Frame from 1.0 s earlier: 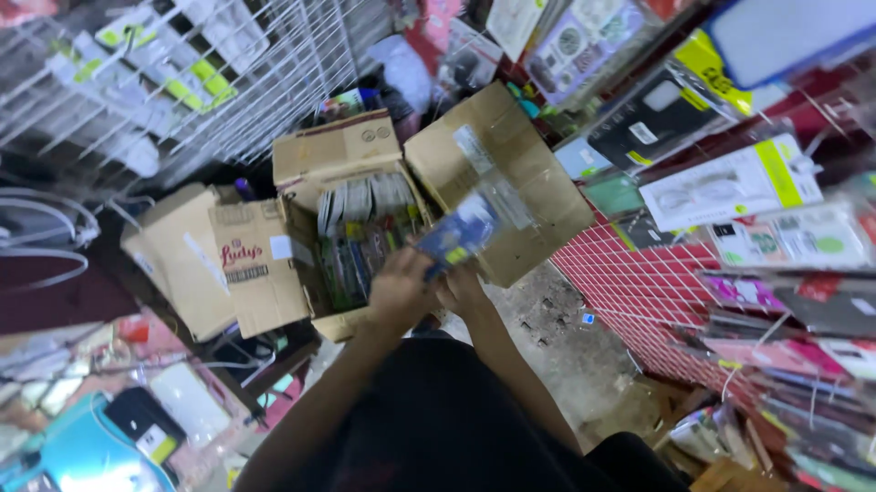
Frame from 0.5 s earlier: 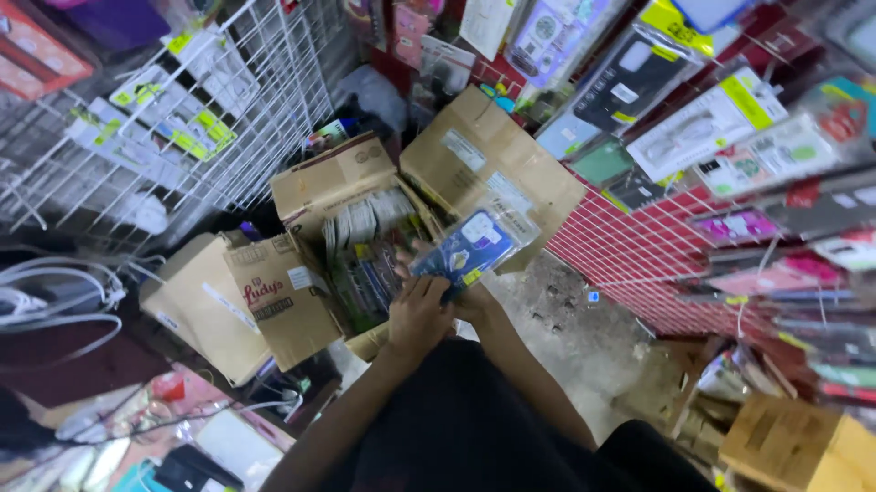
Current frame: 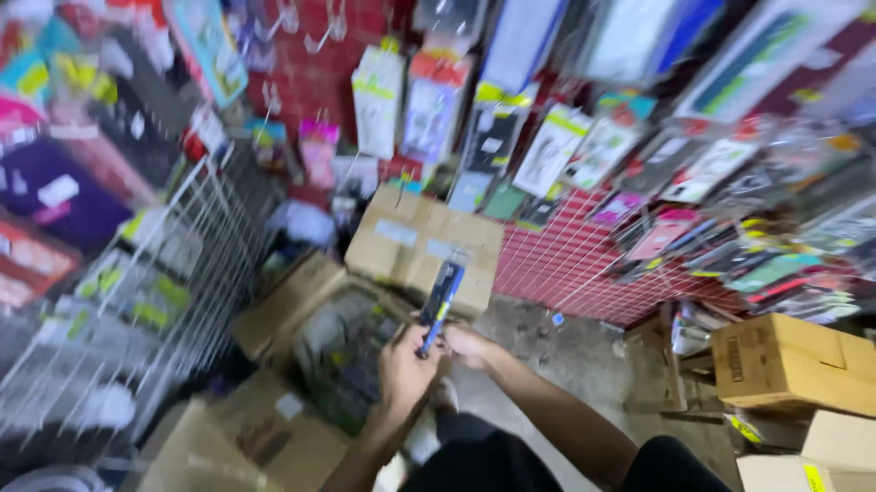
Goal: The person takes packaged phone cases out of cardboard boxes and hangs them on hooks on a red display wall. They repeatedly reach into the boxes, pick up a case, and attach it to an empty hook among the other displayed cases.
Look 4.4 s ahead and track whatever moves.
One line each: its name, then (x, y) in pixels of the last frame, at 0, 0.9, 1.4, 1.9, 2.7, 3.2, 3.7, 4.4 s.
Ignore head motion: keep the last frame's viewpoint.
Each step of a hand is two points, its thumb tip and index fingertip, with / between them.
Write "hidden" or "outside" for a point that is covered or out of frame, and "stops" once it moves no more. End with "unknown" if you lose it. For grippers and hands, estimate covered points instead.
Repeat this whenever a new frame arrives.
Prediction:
packaged blue-edged phone case: (439, 303) outside outside outside outside stops
left hand: (438, 342)/(429, 332) (449, 62)/(443, 43) (457, 9)/outside (444, 3)/outside (410, 63)/(392, 47) (343, 233)/(335, 225) (338, 375)/(342, 382) (359, 408)/(358, 410)
right hand: (426, 320)/(412, 317) outside outside outside outside (405, 171)/(385, 132) (354, 346)/(338, 338) (355, 402)/(345, 396)

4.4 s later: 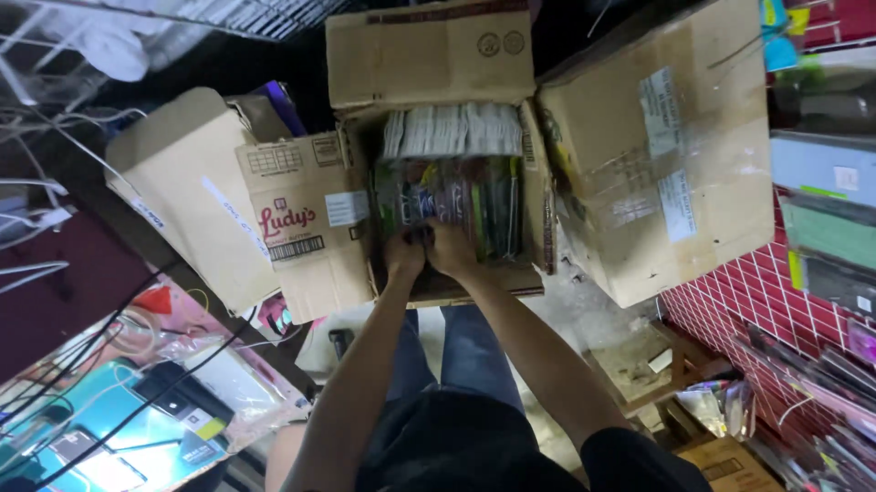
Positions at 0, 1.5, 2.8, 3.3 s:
left hand: (419, 234)/(415, 230) (464, 291)/(478, 281) outside unknown
right hand: (427, 241)/(423, 222) (526, 291)/(522, 269) unknown

